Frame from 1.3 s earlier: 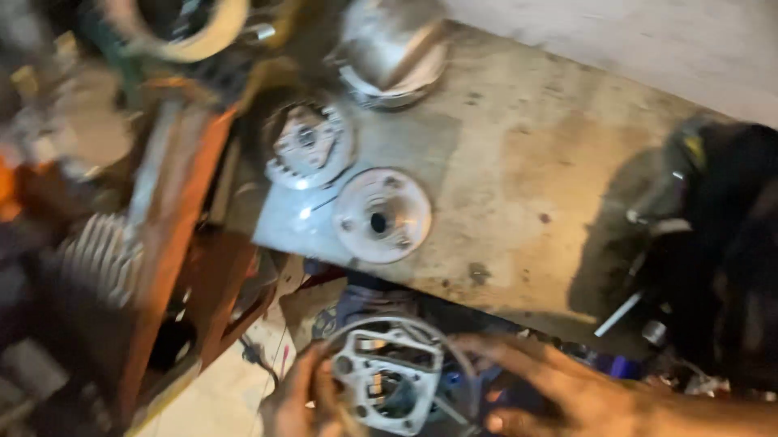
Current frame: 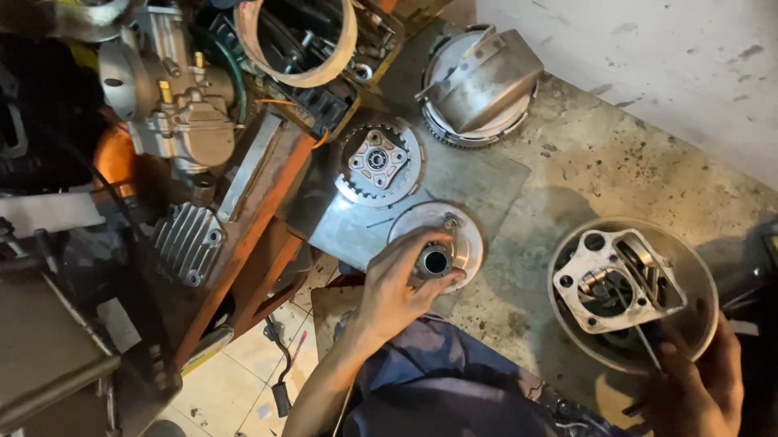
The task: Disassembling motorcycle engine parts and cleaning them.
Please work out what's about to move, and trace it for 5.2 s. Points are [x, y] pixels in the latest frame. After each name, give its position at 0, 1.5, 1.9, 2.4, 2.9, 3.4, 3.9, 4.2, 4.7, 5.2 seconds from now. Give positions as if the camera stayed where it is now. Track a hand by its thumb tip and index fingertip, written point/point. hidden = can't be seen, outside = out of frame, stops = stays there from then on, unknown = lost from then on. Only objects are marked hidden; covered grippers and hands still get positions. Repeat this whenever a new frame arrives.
clear plastic bowl: [632, 295] [457, 238] [449, 235] stops
round metal plate with splined shaft: [435, 248] [338, 233] stops
silver cylinder head gasket: [615, 282] [446, 228] [448, 217] [441, 230] [431, 249] [349, 259] [352, 229] [346, 221] stops
camshaft with bearings: [601, 282] [423, 226] [418, 209] stops
long steel bolt: [649, 350] [479, 282] [475, 279] [475, 279] [475, 279] [475, 279] [475, 279] [475, 279] [454, 221] [433, 210]
left hand: [457, 272]/[438, 235] [356, 250]/[333, 227] [416, 318]/[405, 306] [440, 305]/[429, 293] [410, 292]/[401, 274] [315, 277]/[296, 260] [327, 269]/[302, 248] [374, 307]/[371, 301] [420, 300]/[418, 291] [415, 297]/[415, 290]
right hand: [671, 354]/[703, 311] [509, 280]/[522, 232] [511, 260]/[509, 228] [503, 259]/[473, 218] [507, 255]/[472, 216] [414, 235]/[396, 207] [385, 193]/[373, 177] [454, 247]/[460, 218] [478, 242]/[454, 216] [496, 215]/[435, 186]

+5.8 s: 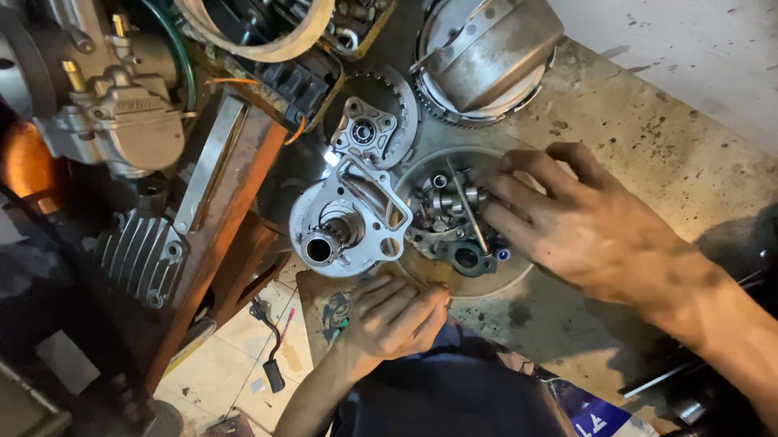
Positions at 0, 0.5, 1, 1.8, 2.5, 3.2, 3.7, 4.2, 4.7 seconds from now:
camshaft with bearings: [459, 199] [480, 214] [490, 225] [471, 245] [482, 223] [419, 227] [536, 286] [603, 202] [601, 201]
left hand: [440, 295]/[437, 290] [443, 299]/[442, 293] [437, 281]/[433, 267] [456, 257]/[457, 226] [476, 237]/[476, 197] [435, 236]/[410, 202] [536, 310]/[537, 264] [443, 271]/[461, 246] [402, 290]/[396, 283]
right hand: [524, 220]/[485, 185] [504, 237]/[500, 172] [501, 242]/[497, 209] [529, 272]/[499, 230] [666, 290]/[655, 259] [526, 320]/[516, 274] [526, 311]/[556, 263] [591, 221]/[652, 179] [618, 221]/[660, 186]

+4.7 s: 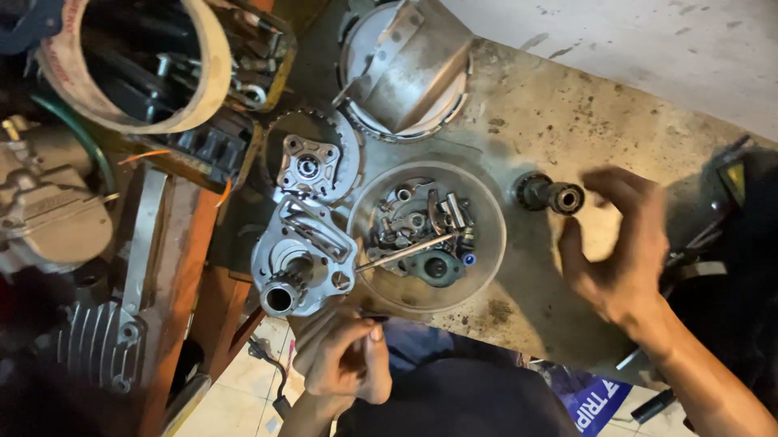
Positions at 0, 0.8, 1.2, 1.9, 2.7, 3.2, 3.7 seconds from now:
long steel bolt: [407, 251] [522, 245] [505, 234] [607, 272] outside stops
left hand: [370, 325]/[362, 319] [376, 320]/[372, 316] [384, 324]/[380, 318] [378, 323]/[375, 319] [390, 319]/[386, 315] [394, 315]/[391, 311] outside
right hand: [562, 216]/[587, 179] [525, 272]/[526, 252] [499, 270]/[494, 241] [468, 256]/[433, 212] [421, 238]/[396, 196] [486, 244]/[454, 208] unknown

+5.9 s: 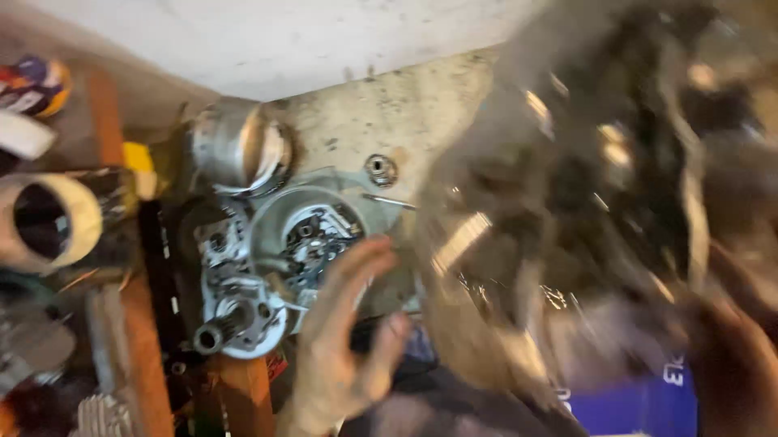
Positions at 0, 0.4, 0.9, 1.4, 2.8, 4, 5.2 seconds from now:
camshaft with bearings: [381, 170] [378, 163] [376, 158] [376, 168] [362, 205] [227, 251] [184, 240]
large dark oily basin: hidden [538, 40] [518, 23] [493, 31] [480, 66] [456, 65] [456, 65]
left hand: [403, 314]/[386, 256] [378, 174]/[354, 139] [379, 167]/[364, 147] [382, 175]/[365, 153] [376, 208]/[360, 182] [229, 271]/[189, 248] [181, 261]/[147, 231]

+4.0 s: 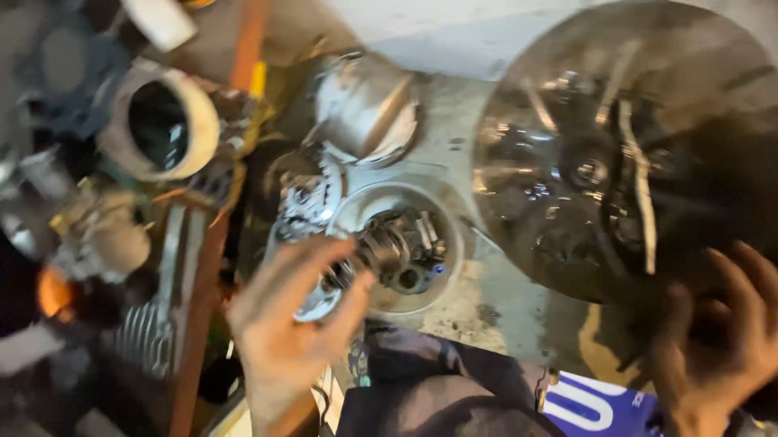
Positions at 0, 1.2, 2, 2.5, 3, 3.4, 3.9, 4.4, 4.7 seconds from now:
camshaft with bearings: [368, 255] [297, 210] [311, 200] [315, 194] [306, 193] stops
small green and brown flange gaskets: [410, 279] [410, 279] [410, 279] [413, 276] [429, 268] [423, 241] [324, 269] [316, 253] [316, 253]
left hand: [368, 277]/[345, 243] [288, 232]/[275, 193] [317, 218]/[297, 181] [309, 214]/[290, 184] [296, 226]/[278, 200] [254, 302]/[247, 279] [267, 309]/[258, 291] [289, 314]/[279, 301] [324, 312]/[313, 302]
right hand: [671, 291]/[696, 267] [675, 302]/[671, 282] [515, 301]/[498, 284] [464, 282]/[411, 243] [459, 294]/[419, 263] [456, 283]/[415, 255] [338, 269]/[321, 245] [439, 289]/[409, 270] [451, 271]/[410, 235]

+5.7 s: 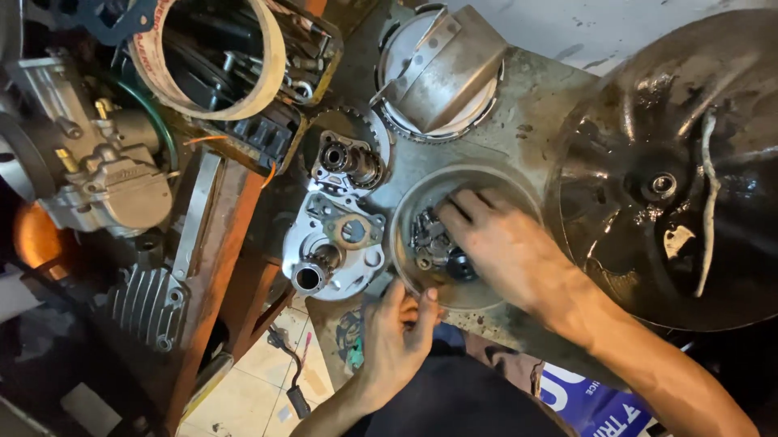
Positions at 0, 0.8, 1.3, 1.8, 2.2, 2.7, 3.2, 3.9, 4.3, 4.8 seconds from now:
clear plastic bowl: [467, 237] [465, 241] [474, 239] [470, 242] [504, 233] [646, 141] [651, 147] [630, 128] [666, 153] [685, 172]
metal rocker arms: hidden hidden [656, 228] [656, 233] hidden hidden hidden outside stops
small blue valve seal: hidden hidden [503, 273] [509, 275] [542, 270] [584, 242] [636, 207] hidden hidden hidden
round black oil seal: [459, 265] [459, 261] [459, 259] [455, 261] [481, 251] [518, 215] [568, 167] [567, 161] [587, 174] [530, 239]
left hand: [434, 294]/[426, 296] [417, 296]/[404, 311] [425, 286]/[424, 288] [425, 288]/[421, 271] [445, 284]/[438, 259] [521, 211]/[492, 231] [522, 190]/[498, 210] [513, 182]/[503, 200] [536, 198]/[534, 197] [553, 207]/[536, 222]
right hand: [481, 244]/[449, 202] [468, 242]/[457, 190] [651, 269]/[648, 212] [669, 240]/[667, 203] [686, 245]/[695, 212] [601, 245]/[551, 161] [620, 232]/[658, 183] [487, 322]/[483, 291] [540, 327]/[544, 304] [604, 311]/[630, 303]

